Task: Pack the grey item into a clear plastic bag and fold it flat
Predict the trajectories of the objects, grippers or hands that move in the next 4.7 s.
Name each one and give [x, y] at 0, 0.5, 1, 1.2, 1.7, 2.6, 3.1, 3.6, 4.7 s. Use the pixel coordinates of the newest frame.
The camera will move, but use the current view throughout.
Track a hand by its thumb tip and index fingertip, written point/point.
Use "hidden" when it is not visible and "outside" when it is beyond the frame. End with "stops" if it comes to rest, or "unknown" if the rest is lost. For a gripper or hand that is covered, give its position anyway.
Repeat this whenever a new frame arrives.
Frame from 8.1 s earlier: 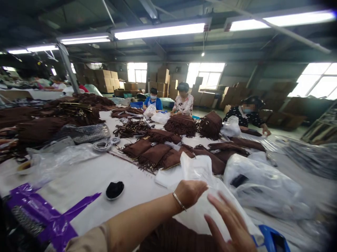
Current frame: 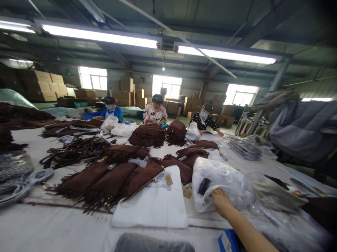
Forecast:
translucent plastic packing bag: [153, 243] [153, 243] [153, 243] [153, 243] [153, 243] outside outside outside outside
small clear plastic packet: hidden [240, 228] hidden hidden hidden outside outside outside outside
right hand: [217, 202]/[209, 193] [235, 213]/[227, 203] outside outside outside outside outside outside unknown

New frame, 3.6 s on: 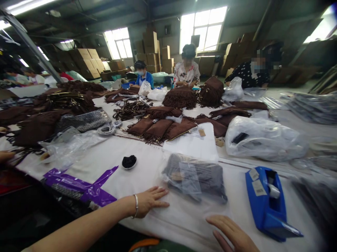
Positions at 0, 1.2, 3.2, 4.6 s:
left hand: [145, 210]/[169, 207] [155, 183]/[154, 187] [184, 190]/[182, 190] [183, 191]/[182, 190]

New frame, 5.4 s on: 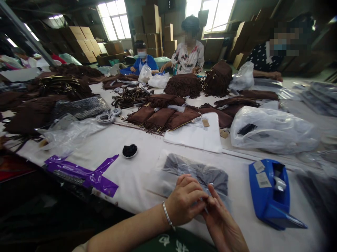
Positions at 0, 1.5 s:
left hand: [206, 202]/[209, 200] [165, 177]/[162, 178]
right hand: [218, 201]/[212, 188] [175, 171]/[178, 166]

